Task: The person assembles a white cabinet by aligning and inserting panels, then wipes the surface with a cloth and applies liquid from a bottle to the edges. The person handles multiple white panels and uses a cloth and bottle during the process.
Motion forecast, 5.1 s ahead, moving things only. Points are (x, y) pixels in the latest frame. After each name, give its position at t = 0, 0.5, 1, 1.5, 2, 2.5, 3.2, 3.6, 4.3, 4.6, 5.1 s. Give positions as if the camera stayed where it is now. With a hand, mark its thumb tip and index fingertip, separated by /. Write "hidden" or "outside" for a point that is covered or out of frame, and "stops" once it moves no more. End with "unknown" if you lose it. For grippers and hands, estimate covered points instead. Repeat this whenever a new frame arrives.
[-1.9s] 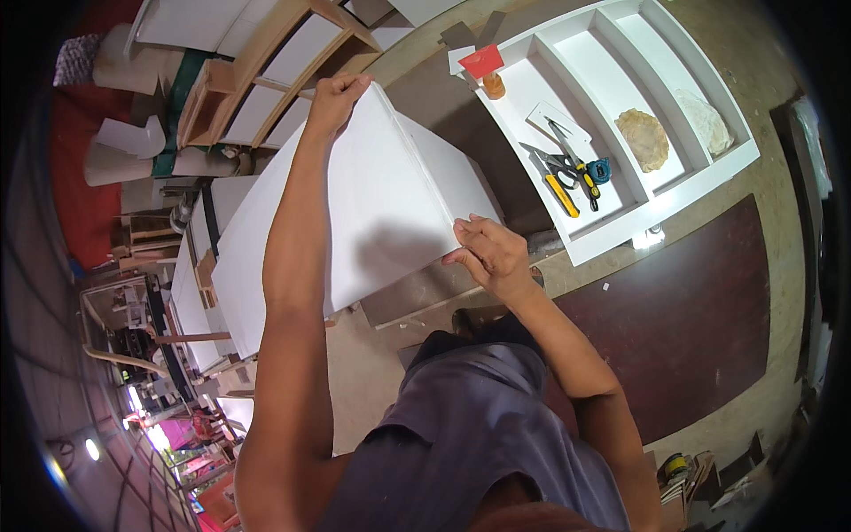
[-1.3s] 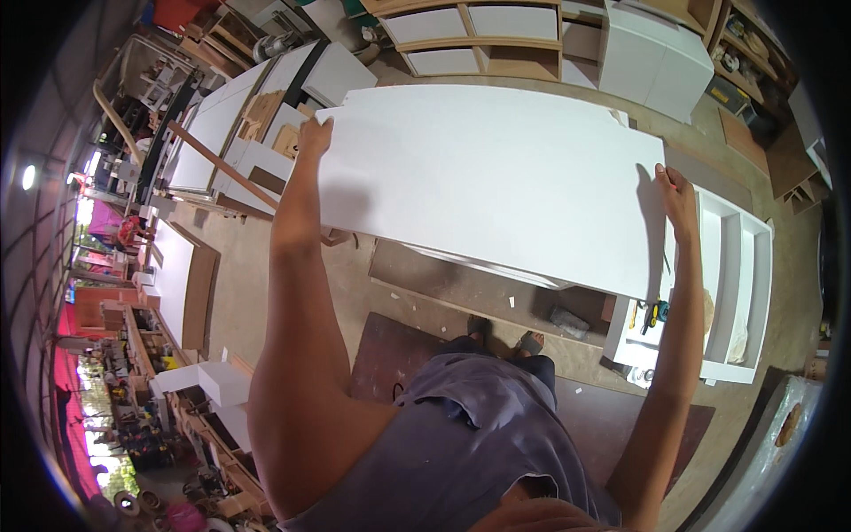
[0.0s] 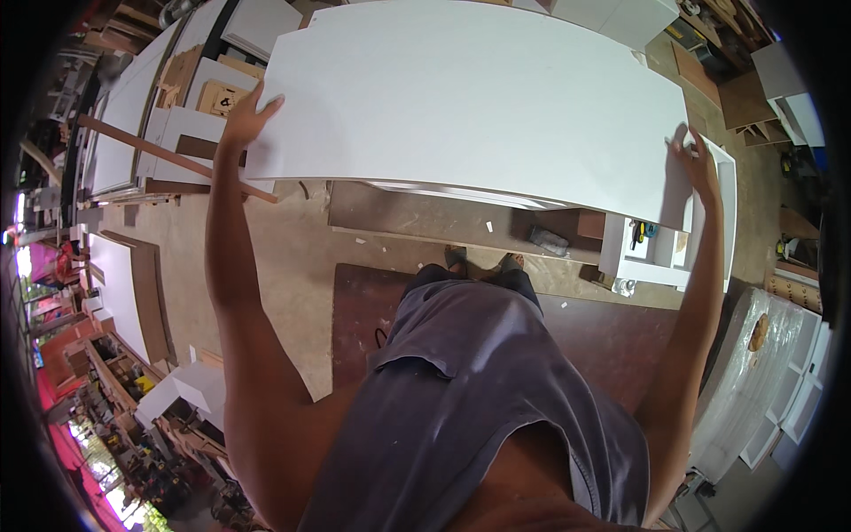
large white plywood cabinet top panel: (476, 100) (475, 104) (488, 108) (505, 111) (529, 116) (586, 123) stops
red square plastic spreader: (650, 113) (650, 113) (650, 113) (650, 113) (650, 113) (650, 113) (650, 113) (650, 113) (641, 109) (657, 121) (691, 271)
left hand: (279, 99)/(261, 83) (260, 175)/(257, 146) (258, 169)/(255, 146) (254, 166)/(255, 143) (263, 168)/(247, 150) (619, 321)/(613, 332) (613, 380)/(606, 366) (647, 316)/(640, 310) (638, 128)/(628, 119) (644, 128)/(639, 124) (670, 264)/(666, 255)
right hand: (674, 144)/(686, 128) (674, 228)/(685, 180) (672, 219)/(682, 177) (671, 225)/(678, 177) (651, 207)/(676, 182) (607, 358)/(623, 343) (615, 454)/(612, 439) (632, 415)/(620, 409) (702, 343)/(704, 340) (747, 283)/(749, 277) (709, 298)/(708, 278)

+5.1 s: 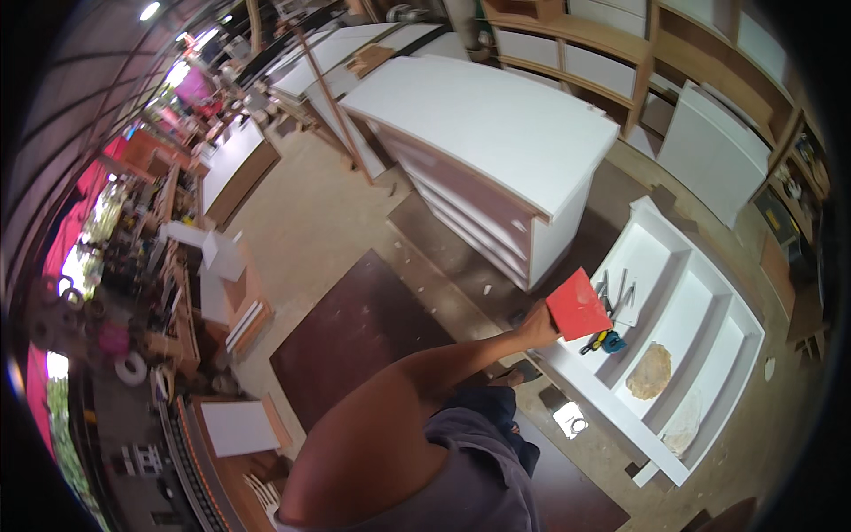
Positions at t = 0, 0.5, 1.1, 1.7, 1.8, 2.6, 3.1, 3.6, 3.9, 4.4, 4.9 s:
red square plastic spreader: (577, 306) (342, 365) (244, 301) (294, 225) (277, 213) (248, 169) (264, 179) (271, 176) (272, 177) (274, 176) (231, 155)
glass bottle of amber liquid: hidden hidden hidden hidden hidden (331, 203) (307, 161) (315, 160) (322, 163) (324, 161) (322, 151)
left hand: (574, 318)/(571, 304) (372, 369)/(371, 360) (287, 323)/(284, 310) (280, 260)/(267, 212) (296, 253)/(288, 201) (256, 172)/(274, 166) (283, 182)/(298, 178) (292, 179)/(308, 174) (294, 179)/(311, 175) (296, 176)/(311, 171) (252, 168)/(259, 156)
right hand: (610, 385)/(625, 367) (470, 492)/(516, 427) (289, 314)/(321, 273) (316, 261)/(326, 238) (324, 250)/(335, 226) (319, 218)/(337, 202) (310, 170)/(314, 149) (318, 166)/(320, 146) (323, 169)/(327, 149) (323, 169)/(329, 149) (317, 165)/(328, 147)

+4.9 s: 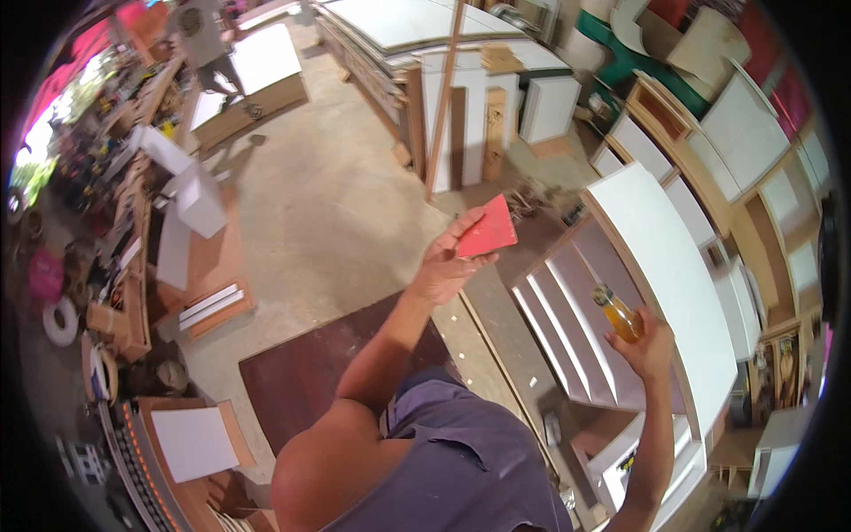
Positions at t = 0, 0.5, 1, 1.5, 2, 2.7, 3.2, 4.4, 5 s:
red square plastic spreader: (488, 227) (530, 299) (543, 302) (574, 283) (531, 273) (570, 213) (573, 212) (595, 234) (608, 256)
glass bottle of amber liquid: (620, 317) (596, 304) (599, 301) (615, 305) (702, 295) (686, 239) (685, 240) (684, 235) (683, 232)
left hand: (474, 250)/(484, 219) (522, 297)/(530, 293) (540, 299)/(547, 289) (569, 294)/(578, 280) (515, 263)/(528, 250) (570, 202)/(566, 198) (571, 200)/(563, 194) (595, 225)/(586, 215) (613, 252)/(601, 240)
right hand: (608, 334)/(631, 318) (599, 322)/(617, 300) (603, 322)/(621, 300) (605, 327)/(620, 314) (694, 287)/(697, 283) (674, 232)/(685, 231) stops

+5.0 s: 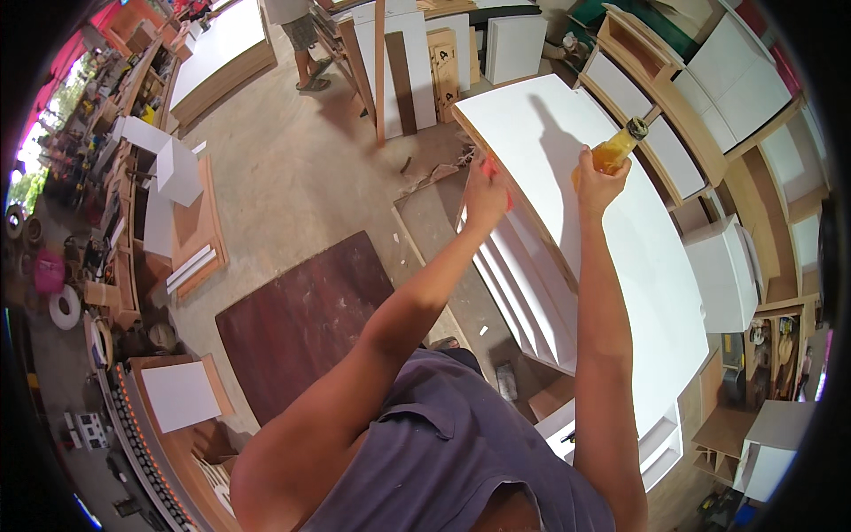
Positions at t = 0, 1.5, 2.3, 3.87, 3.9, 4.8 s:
red square plastic spreader: (493, 182) (481, 164) (455, 122) (490, 186) (484, 181) (497, 189)
glass bottle of amber liquid: (609, 154) (623, 178) (626, 181) (618, 169) (618, 169) (615, 161)
left hand: (497, 178)/(487, 164) (481, 188)/(491, 167) (452, 146)/(461, 133) (491, 211)/(498, 192) (489, 203)/(493, 182) (505, 210)/(509, 193)
right hand: (586, 148)/(608, 153) (609, 164)/(622, 166) (615, 168)/(627, 169) (600, 154)/(621, 157) (600, 154)/(621, 157) (593, 147)/(617, 150)

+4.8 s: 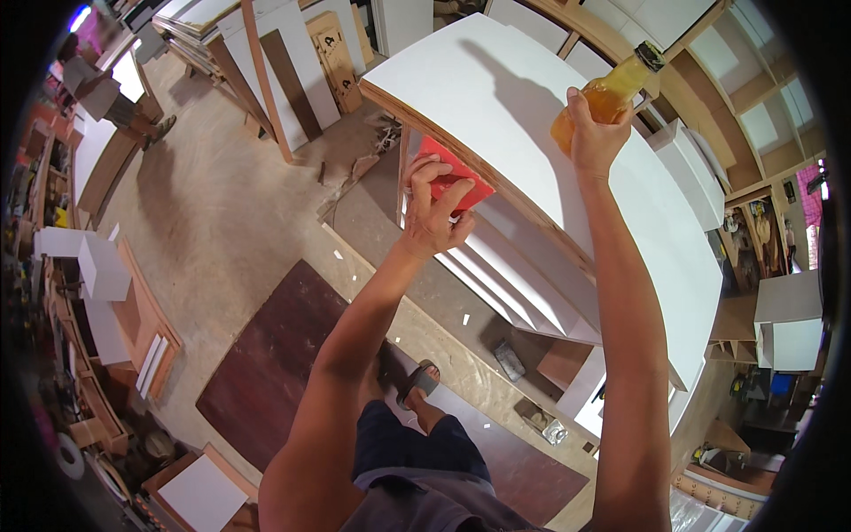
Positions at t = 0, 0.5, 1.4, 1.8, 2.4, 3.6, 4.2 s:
red square plastic spreader: (453, 177) (461, 173) (451, 294) (458, 269) (450, 242) (456, 204) (462, 180)
glass bottle of amber liquid: (602, 101) (601, 98) (566, 232) (566, 206) (558, 188) (662, 169) (655, 161)
left hand: (471, 202)/(474, 179) (477, 204)/(478, 177) (418, 284)/(444, 257) (444, 265)/(456, 232) (439, 246)/(451, 210) (436, 186)/(436, 173) (457, 164)/(449, 152)
right hand: (573, 88)/(599, 86) (569, 88)/(597, 84) (593, 252)/(581, 204) (603, 231)/(605, 173) (593, 220)/(606, 159) (641, 160)/(662, 155) (633, 162)/(652, 154)

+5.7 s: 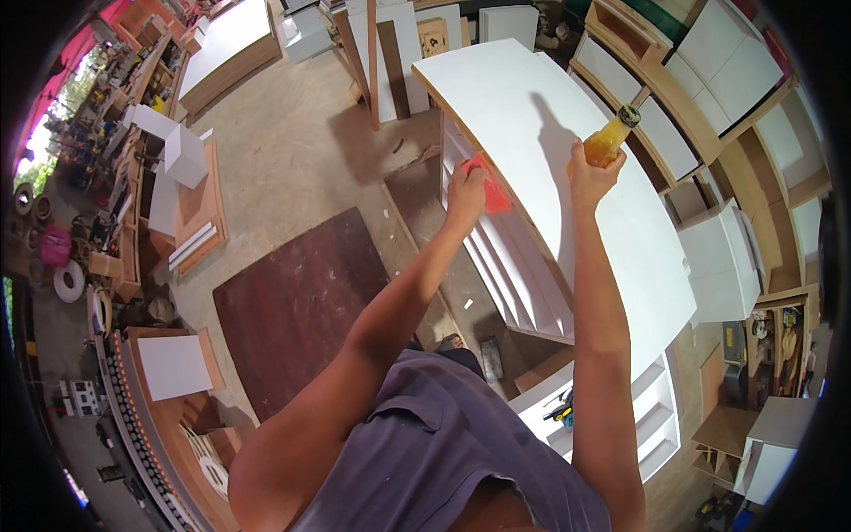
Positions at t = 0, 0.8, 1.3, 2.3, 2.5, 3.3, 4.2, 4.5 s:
red square plastic spreader: (488, 186) (496, 215) (516, 209) (479, 164) (468, 174) (467, 143) (451, 128) (431, 106)
glass bottle of amber liquid: (602, 144) (604, 143) (611, 153) (619, 165) stops
left hand: (485, 171)/(482, 164) (501, 202)/(494, 195) (519, 216)/(511, 199) (485, 188)/(491, 167) (470, 197)/(479, 179) (471, 162)/(474, 141) (458, 146)/(458, 129) (446, 118)/(439, 95)
right hand: (578, 139)/(605, 143) (578, 138)/(607, 143) (585, 144)/(612, 144) (603, 152)/(615, 152) stops

